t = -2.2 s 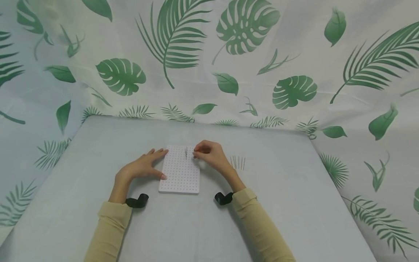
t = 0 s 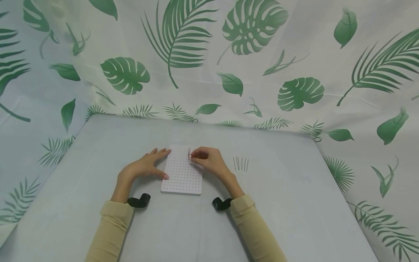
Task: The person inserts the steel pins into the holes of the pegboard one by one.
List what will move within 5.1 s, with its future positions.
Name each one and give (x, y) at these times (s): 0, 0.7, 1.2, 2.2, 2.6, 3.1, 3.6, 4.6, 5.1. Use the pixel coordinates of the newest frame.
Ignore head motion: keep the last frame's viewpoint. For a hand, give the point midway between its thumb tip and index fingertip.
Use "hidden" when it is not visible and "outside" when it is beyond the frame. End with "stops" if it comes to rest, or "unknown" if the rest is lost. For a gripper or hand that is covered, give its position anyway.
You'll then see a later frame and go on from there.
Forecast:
thin steel pin: (234, 164) (234, 164) (234, 164) (234, 164) (234, 162) (235, 163) (237, 160) (232, 156) (224, 155)
right hand: (198, 158) (218, 154) (234, 152) (242, 162) (242, 164) (242, 164) (245, 160) (239, 153) (231, 153)

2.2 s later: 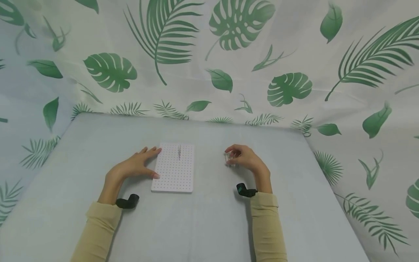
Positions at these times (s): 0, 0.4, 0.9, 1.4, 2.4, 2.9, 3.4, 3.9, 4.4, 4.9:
thin steel pin: (226, 159) (225, 159) (226, 160) (228, 157) (222, 153) (214, 152) (206, 152) (201, 152) (193, 153) (188, 154)
right hand: (233, 158) (233, 160) (233, 161) (236, 156) (230, 150) (222, 150) (214, 151) (208, 151) (201, 151) (196, 152)

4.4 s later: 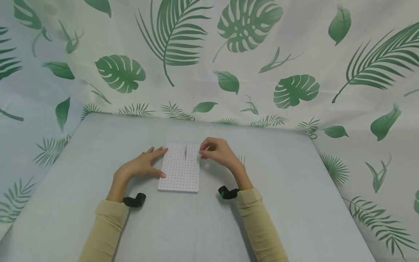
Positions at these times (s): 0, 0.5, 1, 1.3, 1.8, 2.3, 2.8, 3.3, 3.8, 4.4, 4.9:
thin steel pin: (200, 154) (194, 154) (189, 155) (186, 155) (185, 158) stops
right hand: (207, 151) (202, 153) (197, 154) (194, 154) (193, 156) (192, 157) (193, 158) (202, 158) (211, 159) (222, 157) (230, 157)

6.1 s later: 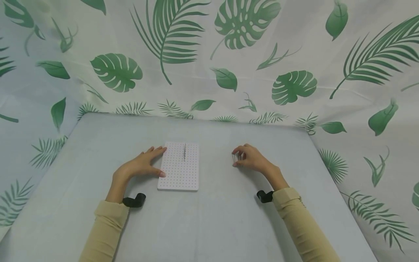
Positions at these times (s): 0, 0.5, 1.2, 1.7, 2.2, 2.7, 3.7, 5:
thin steel pin: (233, 158) (233, 158) (234, 155) (232, 155) (227, 153) (220, 150) (205, 147) (192, 147)
right hand: (240, 159) (240, 158) (242, 155) (241, 154) (235, 152) (227, 151) (212, 146) (201, 142)

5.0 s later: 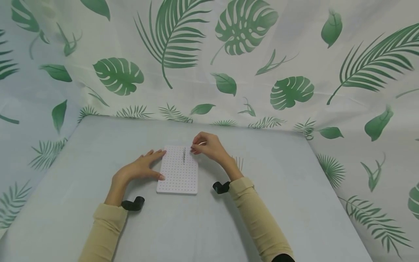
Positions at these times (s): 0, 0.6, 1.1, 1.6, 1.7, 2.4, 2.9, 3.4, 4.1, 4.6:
right hand: (200, 145) (198, 146) (197, 149) (197, 151) (198, 151) (210, 153) (218, 153) (228, 155) (239, 158) (240, 161)

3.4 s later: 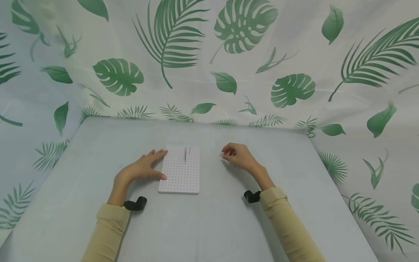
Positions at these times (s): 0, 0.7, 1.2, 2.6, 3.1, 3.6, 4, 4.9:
thin steel pin: (234, 160) (234, 160) (234, 159) (232, 156) (223, 153) (213, 152) (205, 151) (198, 151)
right hand: (230, 154) (241, 157) (242, 159) (239, 156) (229, 152) (220, 150) (213, 146) (207, 146)

